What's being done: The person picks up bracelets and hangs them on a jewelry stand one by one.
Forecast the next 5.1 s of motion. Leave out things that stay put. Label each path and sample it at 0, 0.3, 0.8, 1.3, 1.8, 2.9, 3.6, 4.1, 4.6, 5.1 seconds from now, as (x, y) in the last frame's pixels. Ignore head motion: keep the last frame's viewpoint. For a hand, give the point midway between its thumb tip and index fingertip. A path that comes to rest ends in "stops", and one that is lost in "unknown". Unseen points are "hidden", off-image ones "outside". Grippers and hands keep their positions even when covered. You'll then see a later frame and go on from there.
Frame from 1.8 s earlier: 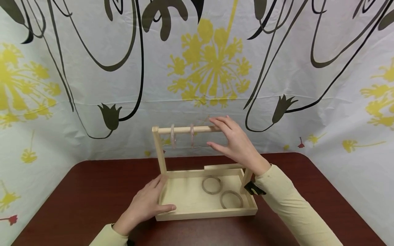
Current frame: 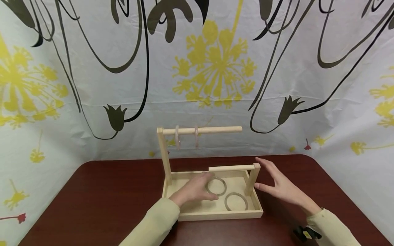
translucent grayish bangle bracelet: (216, 187) (216, 187) (216, 187) (215, 189) (205, 195) (198, 198) (199, 192) (198, 185) (197, 180) (200, 175)
left hand: (220, 186) (224, 185) (229, 187) (226, 190) (217, 196) (206, 200) (207, 191) (207, 183) (205, 178) (206, 172)
right hand: (258, 171) (257, 178) (256, 185) (255, 189) (256, 192) (255, 195) stops

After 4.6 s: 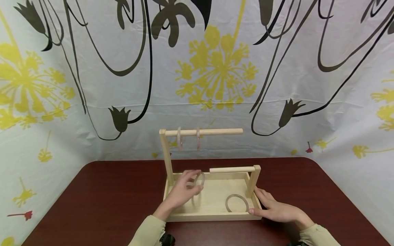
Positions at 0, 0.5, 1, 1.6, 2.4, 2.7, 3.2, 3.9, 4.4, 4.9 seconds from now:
translucent grayish bangle bracelet: (198, 180) (201, 175) (212, 174) (220, 175) (227, 174) (230, 174) (234, 174) (242, 174) (247, 173) (247, 172)
left hand: (206, 179) (207, 173) (217, 171) (225, 169) (231, 169) (234, 170) (239, 170) (247, 170) (253, 172) (252, 170)

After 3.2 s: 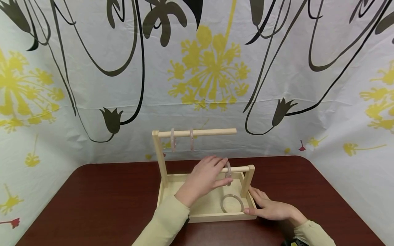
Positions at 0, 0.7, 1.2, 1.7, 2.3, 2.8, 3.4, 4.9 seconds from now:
translucent grayish bangle bracelet: (228, 174) (236, 174) (241, 172) stops
left hand: (234, 169) (241, 169) (247, 171) (246, 170) (226, 166) (214, 169) (204, 174) (228, 198)

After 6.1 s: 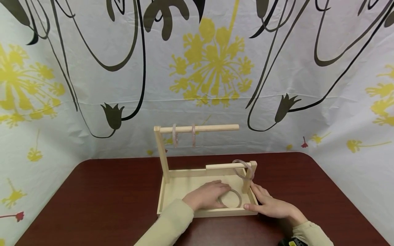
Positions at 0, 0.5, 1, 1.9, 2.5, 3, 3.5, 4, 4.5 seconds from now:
translucent grayish bangle bracelet: (230, 198) (221, 198) (220, 198) (213, 196) (204, 187) (197, 180) (194, 174) (205, 173) (214, 173)
left hand: (232, 198) (225, 197) (226, 198) (219, 195) (210, 188) (204, 180) (201, 174) (211, 172) (220, 172)

